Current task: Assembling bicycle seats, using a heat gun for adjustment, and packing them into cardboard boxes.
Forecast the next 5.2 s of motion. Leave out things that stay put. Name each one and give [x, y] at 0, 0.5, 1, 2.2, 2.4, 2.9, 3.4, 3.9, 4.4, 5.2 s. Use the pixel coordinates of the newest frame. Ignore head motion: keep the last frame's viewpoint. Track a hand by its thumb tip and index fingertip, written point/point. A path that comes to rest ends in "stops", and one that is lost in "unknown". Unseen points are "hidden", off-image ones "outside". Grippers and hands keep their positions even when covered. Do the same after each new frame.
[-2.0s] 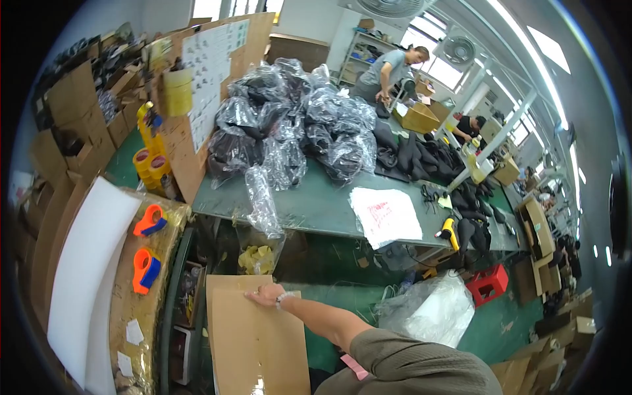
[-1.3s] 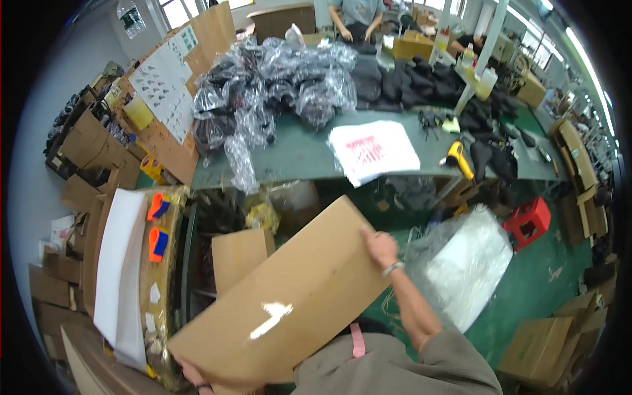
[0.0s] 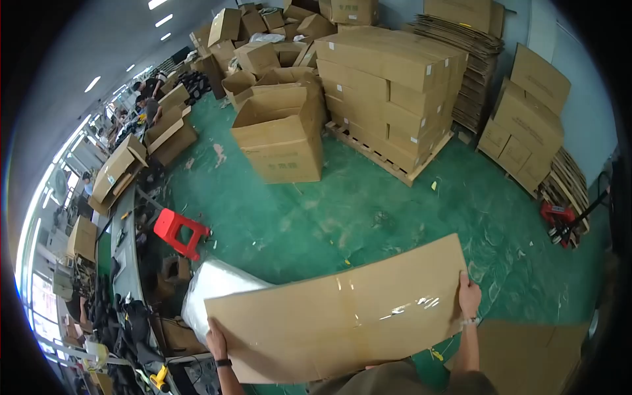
long sealed cardboard box: [341, 318] [389, 186] [391, 63] [377, 34] [393, 40] [386, 31] [404, 30] [412, 32] [406, 27] hidden
left hand: [210, 319]/[220, 332] [297, 150]/[294, 167] [307, 85]/[313, 95] [367, 43]/[368, 43] [368, 37]/[369, 36] [365, 37]/[366, 36] [382, 40]/[379, 35] [385, 37]/[372, 31] [388, 34]/[378, 30] [436, 143]/[440, 145]
right hand: [465, 273]/[465, 284] [495, 216]/[493, 237] [475, 41]/[484, 54] [405, 47]/[409, 51] [416, 45]/[422, 51] [399, 47]/[411, 48] [427, 44]/[437, 45] [428, 43]/[439, 46] [410, 48]/[417, 51] [375, 119]/[379, 126]

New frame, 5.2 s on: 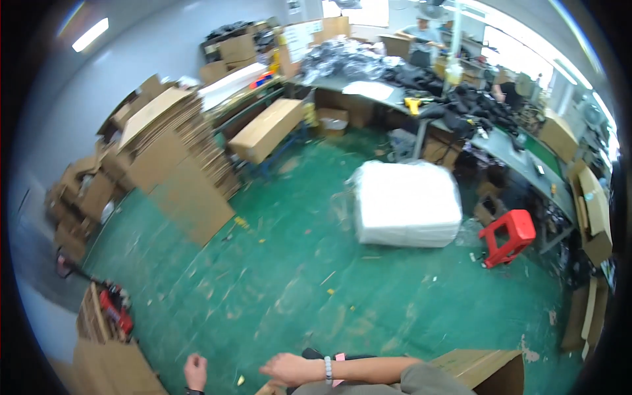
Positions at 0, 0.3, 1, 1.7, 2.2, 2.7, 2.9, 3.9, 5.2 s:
long cardboard box with flaps: [267, 129] [267, 129] [267, 129] [267, 129] [267, 129] [267, 129] [267, 129] [267, 129] [267, 112]
left hand: [204, 360]/[200, 358] [268, 324]/[262, 323] [243, 196]/[238, 198] [170, 132]/[161, 136] unknown
right hand: [277, 386]/[270, 374] [341, 249]/[346, 247] [328, 187]/[329, 192] [306, 154]/[311, 159] [284, 123]/[288, 127] [296, 98]/[299, 100] [290, 97]/[292, 99] [286, 58]/[286, 54] [288, 60]/[292, 63]

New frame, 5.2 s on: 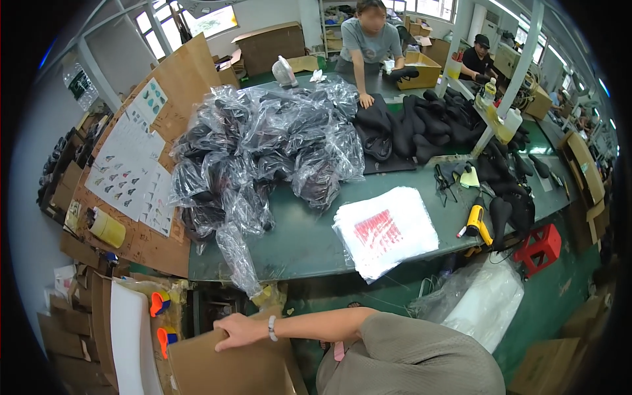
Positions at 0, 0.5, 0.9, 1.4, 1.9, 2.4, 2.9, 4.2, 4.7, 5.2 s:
long cardboard box with flaps: [237, 363] [252, 377] [260, 363] [260, 359] [262, 360] [269, 360] [261, 361] outside outside outside
left hand: outside [224, 389]/[206, 388] [238, 393]/outside [241, 394]/outside outside outside outside outside outside outside
right hand: [218, 350]/[223, 333] [237, 310]/[238, 292] [211, 345]/[213, 332] [214, 350]/[211, 330] [207, 350]/[198, 325] [226, 339]/[221, 299] [247, 333]/[254, 304] [195, 339]/[191, 333] [239, 367]/[236, 360] [227, 354]/[217, 344]

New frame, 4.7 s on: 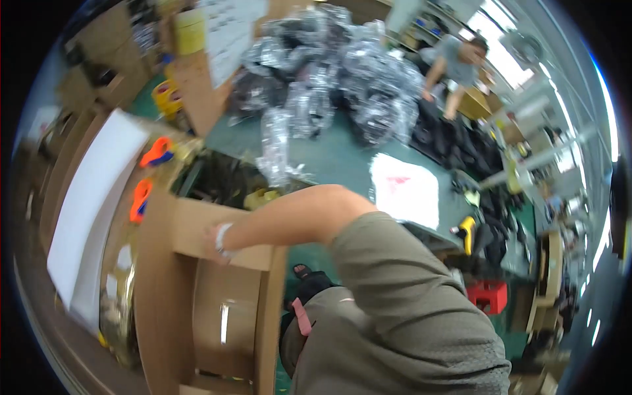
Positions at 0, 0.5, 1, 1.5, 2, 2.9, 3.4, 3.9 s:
long cardboard box with flaps: [212, 301] [211, 328] [220, 321] [202, 322] [205, 325] [208, 346] [208, 330] [206, 343]
orange and blue tape dispenser: [141, 200] [141, 200] [141, 200] [141, 200] [154, 190] [167, 317] [287, 333] [256, 355]
left hand: [208, 391]/[206, 388] outside [229, 369]/[230, 380] [211, 345]/[191, 349] [215, 328]/[196, 327] [213, 328]/[195, 325] [210, 331]/[192, 328] [202, 340]/[188, 338]
right hand: [227, 255]/[224, 246] [227, 232]/[219, 217] [153, 293]/[121, 299] [222, 300]/[196, 286] [166, 190]/[153, 181] [164, 315]/[164, 300] [301, 345]/[294, 324] [281, 352]/[256, 344]

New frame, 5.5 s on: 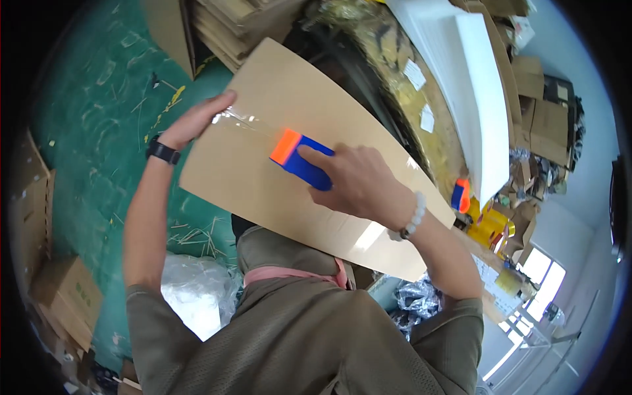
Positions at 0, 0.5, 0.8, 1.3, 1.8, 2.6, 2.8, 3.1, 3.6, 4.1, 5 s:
long cardboard box with flaps: [311, 168] [376, 209] [393, 221] [397, 220] [375, 215] [358, 197] [356, 208] [406, 309] [358, 222] [357, 203] [364, 212]
orange and blue tape dispenser: [302, 160] [409, 239] [434, 255] [410, 240] [447, 177] stops
left hand: [234, 92]/[241, 102] [380, 202]/[387, 173] [389, 212]/[397, 187] [379, 205]/[393, 182] [382, 201]/[393, 177] [255, 82]/[235, 57] [203, 75]/[197, 71] [28, 218]/[43, 191] [256, 266]/[261, 253] [309, 260]/[306, 248] [434, 127]/[434, 120]
right hand: [318, 186]/[306, 155] [413, 255]/[409, 236] [436, 270]/[434, 255] [411, 248]/[415, 234] [449, 205]/[453, 197] [424, 246]/[417, 249] [430, 263]/[421, 262] [397, 345]/[400, 334] [332, 283]/[322, 273] [386, 272]/[386, 268] [388, 282]/[395, 278]

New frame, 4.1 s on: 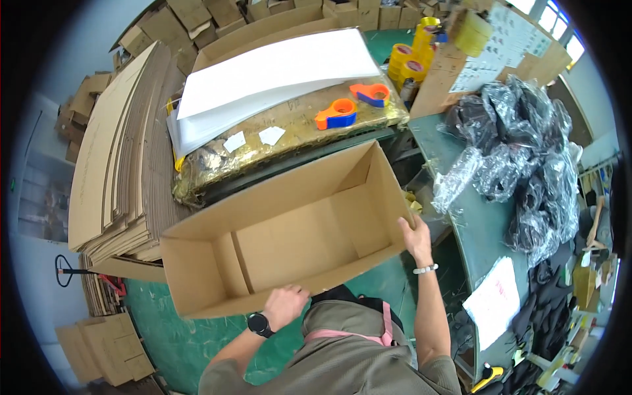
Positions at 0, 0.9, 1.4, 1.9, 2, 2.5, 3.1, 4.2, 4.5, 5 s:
long cardboard box with flaps: [286, 235] [305, 229] [324, 219] [324, 219] [324, 219] [324, 219] [324, 219] [324, 219] [324, 219] [330, 225]
small white label sticker: hidden [273, 129] [424, 213] [432, 256] [430, 251] [421, 232] [402, 198] [405, 199] [406, 213] [377, 231]
left hand: [306, 296]/[300, 291] [276, 131]/[275, 128] [419, 223]/[423, 206] [420, 260]/[421, 257] [418, 254]/[418, 252] [406, 235]/[406, 235] [382, 202]/[383, 208] [394, 208]/[398, 199] [380, 203]/[378, 184] [372, 224]/[370, 224]
right hand: [406, 221]/[412, 214] [400, 229]/[407, 216] [429, 235]/[424, 230] [429, 267]/[424, 261] [426, 261]/[421, 256] [411, 239]/[406, 238] [399, 205]/[398, 209] [415, 201]/[401, 206] [405, 211]/[397, 211] [378, 228]/[370, 229]

